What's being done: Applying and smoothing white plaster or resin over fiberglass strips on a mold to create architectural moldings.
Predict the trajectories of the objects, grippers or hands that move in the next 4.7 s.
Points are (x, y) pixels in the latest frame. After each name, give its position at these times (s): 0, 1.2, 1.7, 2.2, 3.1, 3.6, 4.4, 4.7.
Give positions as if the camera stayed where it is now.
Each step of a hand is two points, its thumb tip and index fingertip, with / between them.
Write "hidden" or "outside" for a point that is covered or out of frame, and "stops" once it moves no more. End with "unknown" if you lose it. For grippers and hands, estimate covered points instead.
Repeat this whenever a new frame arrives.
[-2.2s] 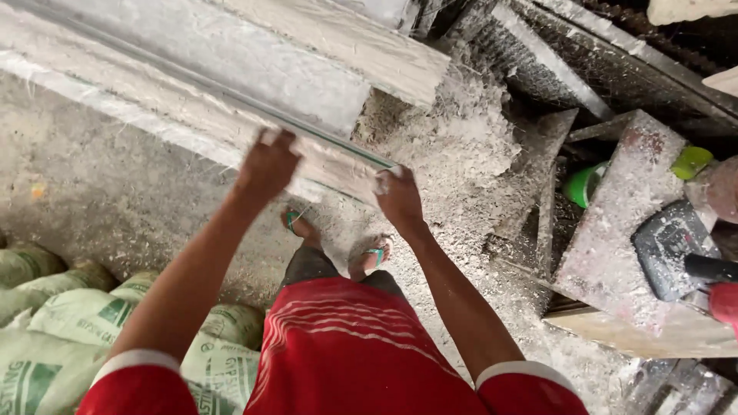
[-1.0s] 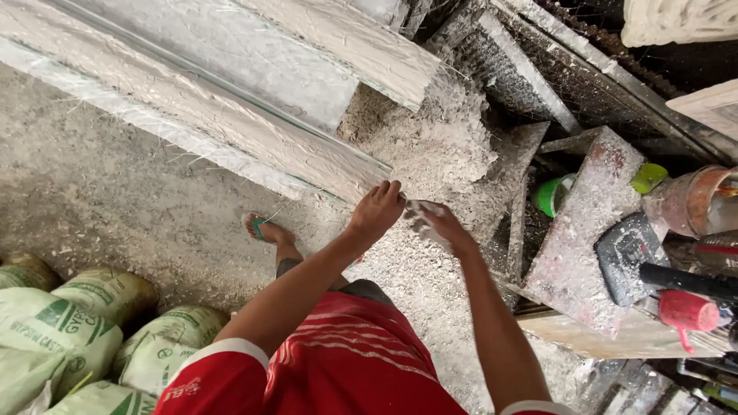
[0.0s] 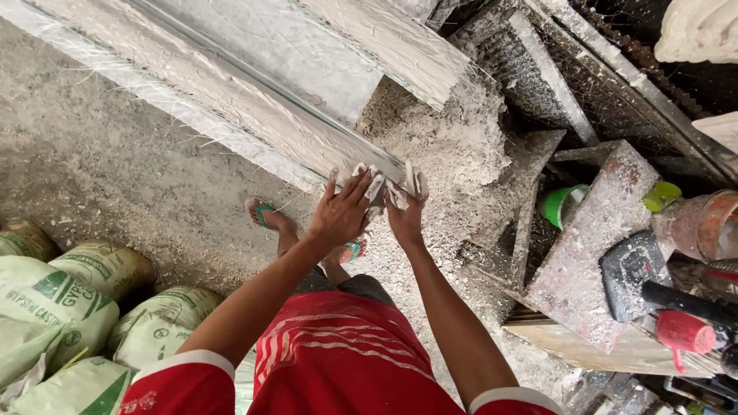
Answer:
left hand: (371, 209)/(365, 197) (311, 190)/(311, 190) (160, 96)/(165, 101) outside outside outside outside outside
right hand: (383, 191)/(390, 183) (311, 166)/(304, 127) (165, 62)/(137, 20) outside outside outside outside outside

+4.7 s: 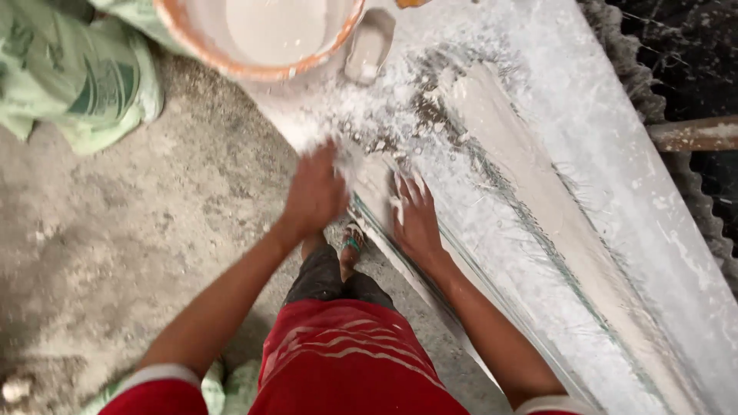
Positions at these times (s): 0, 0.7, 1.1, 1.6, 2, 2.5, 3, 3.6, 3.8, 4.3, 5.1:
left hand: (338, 178)/(336, 158) (451, 81)/(454, 72) (452, 84)/(453, 81) (446, 68)/(438, 73) (473, 95)/(477, 95) (570, 236)/(574, 238) (674, 386)/(678, 386) outside outside outside outside
right hand: (392, 207)/(395, 178) (545, 82)/(522, 89) (502, 123)/(498, 126) (459, 111)/(487, 98) (525, 205)/(547, 213) (592, 300)/(621, 296) outside outside outside outside outside

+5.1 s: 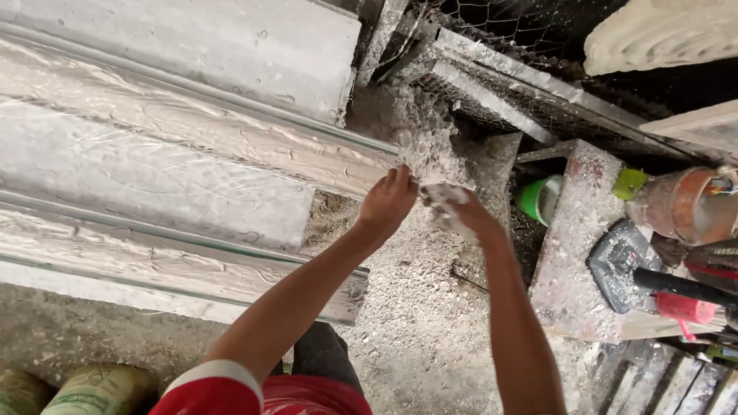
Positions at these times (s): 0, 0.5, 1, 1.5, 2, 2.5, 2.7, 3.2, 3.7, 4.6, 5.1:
left hand: (403, 180)/(404, 188) (357, 180)/(353, 182) (367, 204)/(362, 185) (364, 217)/(364, 217) (293, 202)/(297, 201) (103, 149)/(113, 148) outside outside outside outside outside
right hand: (431, 195)/(447, 186) (375, 188)/(373, 178) (390, 185)/(388, 172) (396, 190)/(391, 175) (312, 174)/(291, 140) (88, 111)/(48, 63) outside outside outside outside outside

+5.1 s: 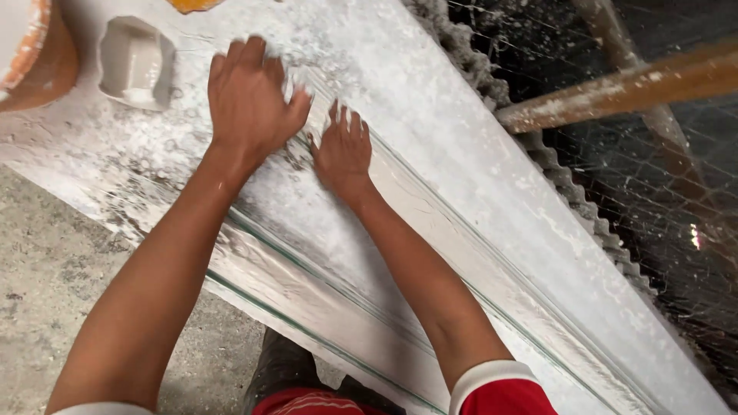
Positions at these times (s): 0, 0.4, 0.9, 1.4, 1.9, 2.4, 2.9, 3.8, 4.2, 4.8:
left hand: (303, 92)/(273, 85) (406, 262)/(392, 256) (544, 400)/(537, 387) outside outside outside outside outside outside outside
right hand: (309, 135)/(336, 102) (446, 254)/(462, 228) (563, 360)/(578, 338) outside/(646, 400) outside outside outside outside (619, 414)/(640, 401) (506, 316)/(518, 294)

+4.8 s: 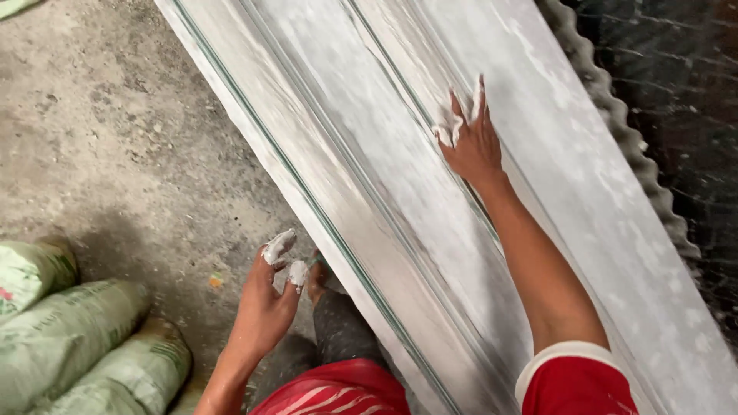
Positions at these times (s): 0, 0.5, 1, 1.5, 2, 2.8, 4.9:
left hand: (297, 270)/(291, 238) (143, 20)/(155, 8) outside outside outside outside unknown
right hand: (436, 134)/(451, 91) outside outside outside outside outside unknown

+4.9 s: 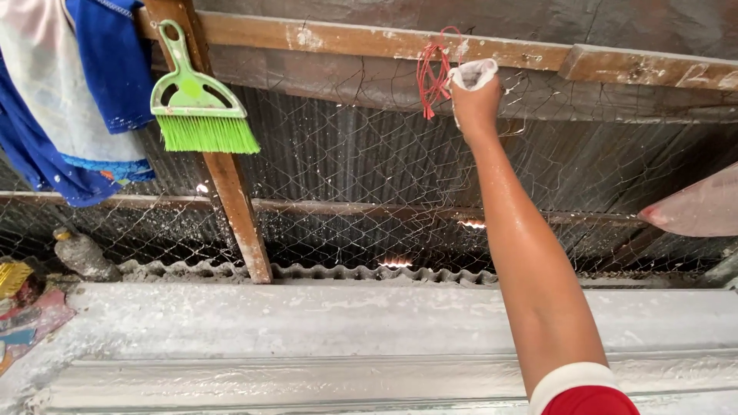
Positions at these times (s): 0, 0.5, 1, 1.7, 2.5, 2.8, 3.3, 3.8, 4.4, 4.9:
red string loop: hidden hidden (335, 205) outside (28, 395) stops
red string loop: hidden hidden (333, 205) outside outside outside outside outside outside outside
right hand: (456, 73)/(464, 73) (453, 74)/(465, 64) (367, 210)/(361, 239) outside (19, 383)/(13, 377) outside outside outside outside outside

